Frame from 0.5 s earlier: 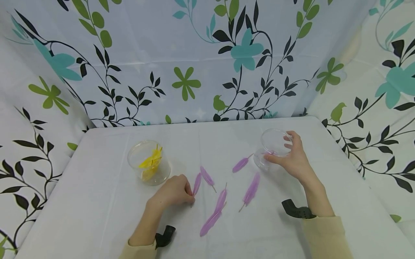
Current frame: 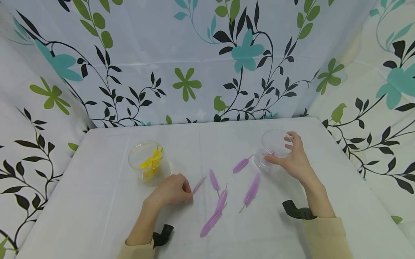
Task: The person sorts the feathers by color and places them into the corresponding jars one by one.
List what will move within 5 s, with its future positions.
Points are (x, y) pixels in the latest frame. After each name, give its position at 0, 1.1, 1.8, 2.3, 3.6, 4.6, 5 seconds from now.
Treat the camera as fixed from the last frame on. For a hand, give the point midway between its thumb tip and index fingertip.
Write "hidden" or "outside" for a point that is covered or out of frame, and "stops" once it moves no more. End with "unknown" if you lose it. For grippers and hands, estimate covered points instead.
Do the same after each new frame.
purple feather: (198, 185) (229, 165) (250, 146) (268, 138) hidden hidden hidden
left hand: (187, 197) (211, 172) (231, 155) (248, 148) (252, 150) (223, 173) (214, 192)

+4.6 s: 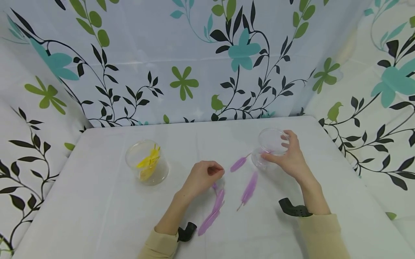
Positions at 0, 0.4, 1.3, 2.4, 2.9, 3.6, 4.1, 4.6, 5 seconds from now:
purple feather: (215, 186) (211, 177) (214, 172) (235, 154) (257, 141) (271, 147) hidden hidden hidden
left hand: (220, 172) (212, 191) (205, 184) (221, 159) (239, 144) (257, 143) (258, 147) (236, 160) (224, 175)

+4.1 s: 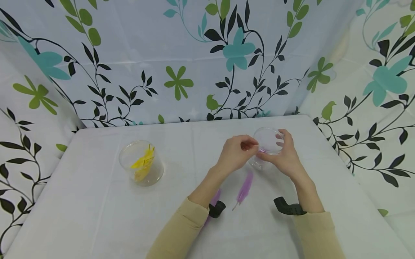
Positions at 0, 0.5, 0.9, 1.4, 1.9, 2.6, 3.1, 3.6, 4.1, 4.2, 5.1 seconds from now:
purple feather: (216, 196) (216, 196) (216, 196) (214, 198) (208, 201) (217, 181) (233, 164) (254, 137) (263, 146) stops
left hand: (253, 147) (231, 160) (220, 175) (214, 187) (211, 190) (215, 170) (225, 155) (241, 134) (251, 142) (252, 144) (254, 149)

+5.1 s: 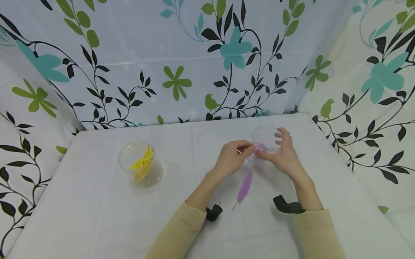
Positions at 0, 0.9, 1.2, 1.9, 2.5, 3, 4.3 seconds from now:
purple feather: (206, 219) (206, 219) (206, 219) (206, 219) (206, 219) (204, 220) (228, 173)
left hand: (252, 148) (256, 150) (253, 146) (240, 175) (217, 195) (212, 206) (220, 167)

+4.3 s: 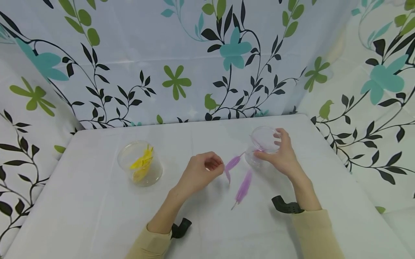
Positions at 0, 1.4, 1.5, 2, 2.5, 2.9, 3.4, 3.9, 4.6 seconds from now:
purple feather: (227, 173) (262, 142) (264, 142) (261, 149) hidden hidden hidden hidden hidden
purple feather: (233, 163) (233, 163) (233, 163) (233, 163) (233, 163) (235, 165) (236, 167) (233, 177) (241, 146)
left hand: (219, 167) (249, 138) (251, 139) (250, 143) (239, 148) (239, 152) (236, 159) (234, 167) (234, 140)

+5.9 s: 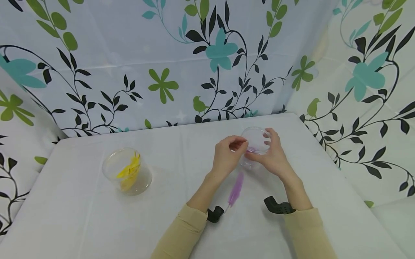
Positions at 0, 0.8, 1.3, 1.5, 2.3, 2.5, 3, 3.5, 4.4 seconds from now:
purple feather: (235, 190) (235, 190) (235, 190) (235, 190) (237, 188) (237, 187) (236, 178) (240, 157) (257, 143)
left hand: (243, 142) (229, 152) (224, 200) (222, 210) (216, 211) (217, 206) (222, 197) (230, 180) (245, 157)

